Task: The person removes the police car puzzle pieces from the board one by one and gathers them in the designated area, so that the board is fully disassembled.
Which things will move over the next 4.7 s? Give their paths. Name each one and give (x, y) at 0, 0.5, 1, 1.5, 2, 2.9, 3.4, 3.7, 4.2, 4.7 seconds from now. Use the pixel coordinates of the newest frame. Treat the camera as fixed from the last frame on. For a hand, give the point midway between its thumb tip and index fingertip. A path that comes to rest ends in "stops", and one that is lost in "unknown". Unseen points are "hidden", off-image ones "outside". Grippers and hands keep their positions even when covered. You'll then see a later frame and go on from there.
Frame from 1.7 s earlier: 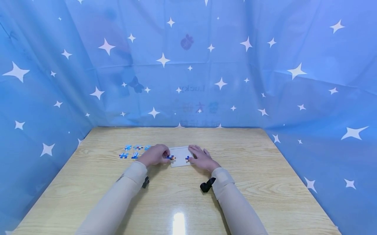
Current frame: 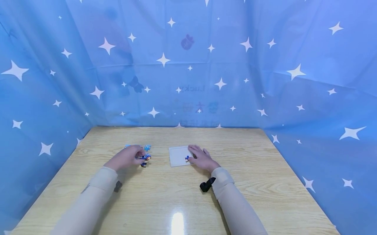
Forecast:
blue and orange puzzle piece: (146, 157) (137, 159) (133, 163) stops
left hand: (148, 160) (138, 161) (134, 165) (134, 167) (137, 163) (173, 158) (187, 159) stops

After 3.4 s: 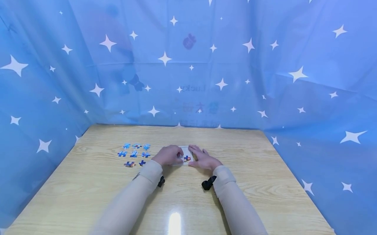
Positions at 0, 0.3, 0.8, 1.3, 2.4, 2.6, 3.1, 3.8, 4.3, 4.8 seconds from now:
blue and red puzzle piece: (187, 158) (187, 158) (185, 156) (184, 156) (168, 155) (164, 155) (151, 155) (140, 155) (133, 154) (123, 156)
left hand: (187, 159) (189, 160) (188, 159) (187, 159) (170, 158) (166, 157) (154, 158) (142, 158) (135, 158) (124, 161)

